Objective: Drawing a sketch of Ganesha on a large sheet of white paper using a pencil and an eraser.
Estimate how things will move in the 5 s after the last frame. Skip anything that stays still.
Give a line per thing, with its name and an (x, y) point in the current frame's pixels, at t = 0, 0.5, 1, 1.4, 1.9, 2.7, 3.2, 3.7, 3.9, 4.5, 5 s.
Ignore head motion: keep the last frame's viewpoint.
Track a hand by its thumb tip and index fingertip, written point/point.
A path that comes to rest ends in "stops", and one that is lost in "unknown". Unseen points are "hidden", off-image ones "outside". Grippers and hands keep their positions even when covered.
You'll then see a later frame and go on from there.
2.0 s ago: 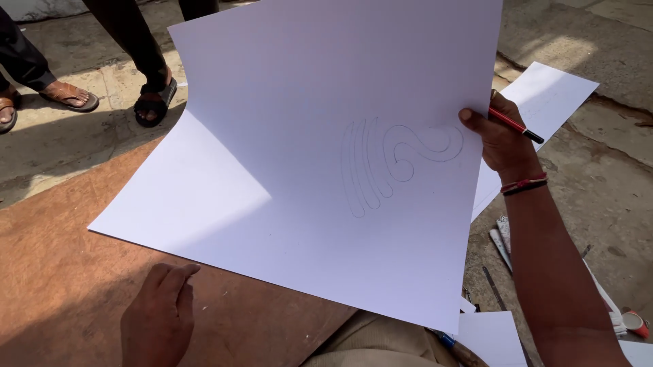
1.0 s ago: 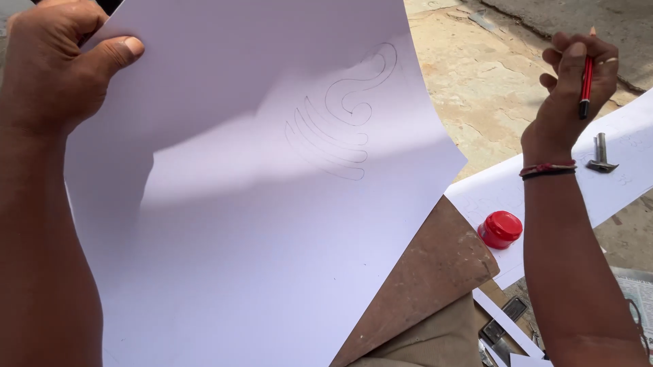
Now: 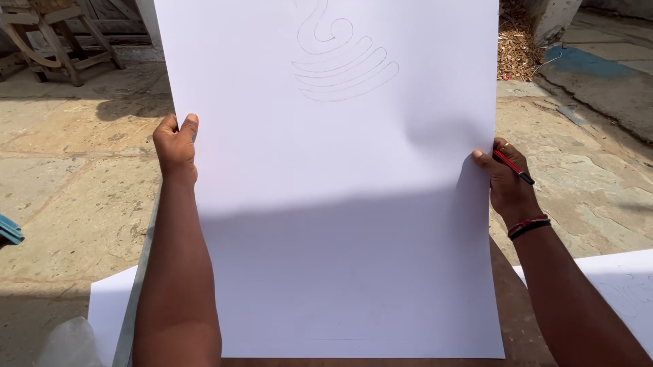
large white sheet with pencil sketch: (342, 153) (341, 165) (362, 189) (384, 227) (358, 237) (368, 233) (349, 241) (363, 238) (358, 238) (365, 239) (365, 238)
red and black pencil: (510, 165) (507, 174) (504, 193) (518, 222) (515, 221) hidden hidden hidden (521, 303) (529, 311) (528, 310)
small white and red eraser: hidden hidden hidden (219, 164) (317, 245) hidden hidden hidden (330, 268) stops
left hand: (194, 114)/(190, 132) (197, 121)/(198, 132) (212, 113)/(200, 130) (232, 156)/(226, 163) (326, 241)/(320, 246) (352, 263)/(344, 263) (356, 254)/(349, 248) (352, 261)/(345, 256) (338, 269)/(331, 267) (342, 270)/(335, 270) (341, 271)/(334, 271)
right hand: (477, 153)/(478, 145) (475, 161)/(476, 153) (479, 190)/(483, 187) (488, 213)/(491, 210) (498, 215)/(501, 207) (504, 304)/(501, 282) unknown

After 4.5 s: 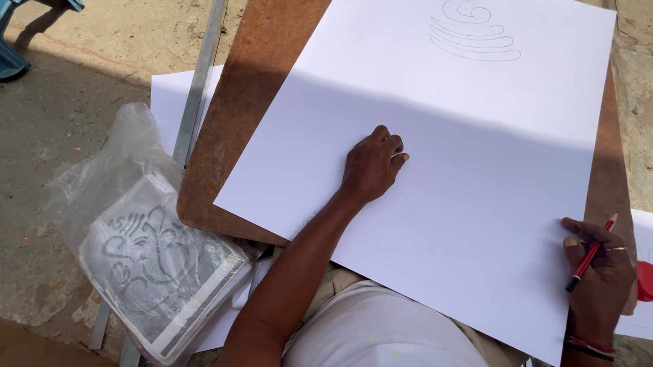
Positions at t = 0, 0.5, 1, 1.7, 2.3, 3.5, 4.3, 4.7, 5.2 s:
large white sheet with pencil sketch: (439, 133) (438, 132) (428, 129) (326, 88) (322, 94) (354, 136) (364, 143) stops
red and black pencil: (592, 253) (589, 252) (591, 259) (460, 231) (562, 149) (481, 175) stops
small white and red eraser: (396, 155) (395, 156) (383, 148) (296, 121) hidden (339, 86) (436, 121) (433, 124) (433, 125)
left hand: (404, 157)/(396, 155) (403, 158)/(395, 156) (395, 149)/(389, 150) (306, 126)/(299, 120) (169, 116)/(147, 120) (346, 91)/(347, 75) (438, 121)/(438, 118) (431, 128)/(430, 126) (435, 130)/(430, 127)
right hand: (568, 238)/(576, 236) (565, 239)/(573, 234) (568, 239)/(571, 234) (435, 224)/(434, 208) (537, 150)/(559, 138) (458, 172)/(465, 159) stops

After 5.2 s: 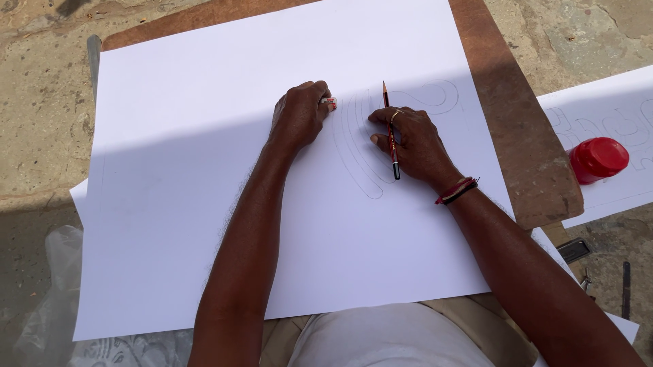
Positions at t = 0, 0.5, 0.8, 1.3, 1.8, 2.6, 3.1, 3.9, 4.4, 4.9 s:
large white sheet with pencil sketch: (281, 153) (281, 153) (281, 153) (281, 153) (281, 153) (281, 153) (281, 153) (266, 160) (274, 157) (274, 157)
red and black pencil: (391, 131) (390, 128) (389, 127) (389, 128) (387, 129) (363, 130) (408, 135) (469, 187) (377, 142) (376, 148)
small white and red eraser: (329, 103) (330, 120) (329, 131) (324, 115) (323, 118) (279, 139) (276, 132) (270, 110) (320, 143) (320, 156)
left hand: (332, 106)/(327, 106) (330, 122)/(328, 119) (327, 133)/(326, 127) (325, 117)/(321, 115) (324, 118)/(321, 118) (280, 140)/(276, 138) (279, 133)/(275, 133) (274, 112)/(270, 112) (319, 145)/(317, 141) (321, 158)/(317, 154)
right hand: (370, 140)/(374, 121) (369, 138)/(372, 119) (370, 138)/(373, 119) (370, 138)/(371, 118) (370, 140)/(371, 119) (343, 163)/(352, 117) (385, 153)/(386, 124) (431, 192)/(451, 159) (363, 159)/(362, 130) (362, 163)/(361, 134)

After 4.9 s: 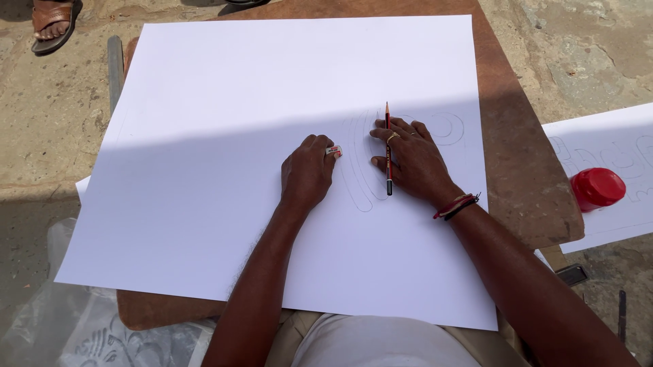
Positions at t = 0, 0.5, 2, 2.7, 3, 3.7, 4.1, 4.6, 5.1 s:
red and black pencil: (388, 148) (338, 224) (323, 244) (363, 189) (401, 111) (394, 120) stops
small white and red eraser: (334, 152) (180, 217) (214, 156) (241, 155) stops
left hand: (334, 154)/(330, 150) (186, 219)/(180, 217) (211, 159)/(207, 155) (240, 159)/(238, 154) stops
right hand: (373, 162)/(374, 134) (336, 253)/(319, 203) (311, 277)/(299, 235) (345, 201)/(333, 184) (385, 108)/(373, 115) (380, 122)/(375, 124) (380, 122)/(374, 124) (380, 123)/(374, 125) (378, 126)/(373, 130)

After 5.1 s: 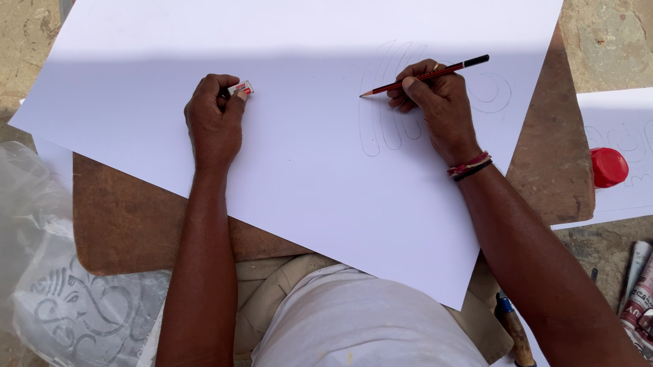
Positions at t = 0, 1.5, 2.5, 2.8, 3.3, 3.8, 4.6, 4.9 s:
red and black pencil: (424, 77) (419, 92) (424, 65) (423, 69) (427, 65) (431, 60) (443, 52) (448, 52)
right hand: (408, 78)/(400, 82) (403, 98)/(396, 103) (409, 67)/(400, 71) (408, 70)/(400, 74) (412, 66)/(404, 68) (418, 60)/(409, 61) (429, 49)/(421, 50) (434, 48)/(425, 49)

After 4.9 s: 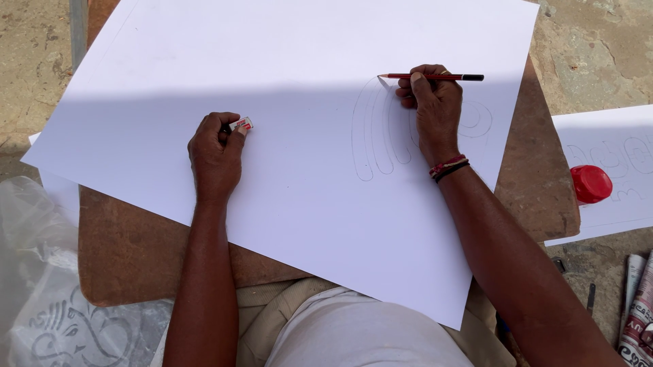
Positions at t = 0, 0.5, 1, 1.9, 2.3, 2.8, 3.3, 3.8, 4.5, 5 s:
red and black pencil: (431, 76) (435, 77) (433, 78) (429, 79) (432, 77) (440, 75) (436, 75) (432, 78) (425, 85) (422, 92)
right hand: (417, 74)/(409, 74) (421, 73)/(414, 74) (421, 74)/(414, 75) (416, 77)/(408, 77) (417, 77)/(409, 76) (426, 73)/(418, 73) (423, 72)/(415, 74) (418, 78)/(410, 78) (412, 86)/(404, 89) (409, 96)/(400, 99)

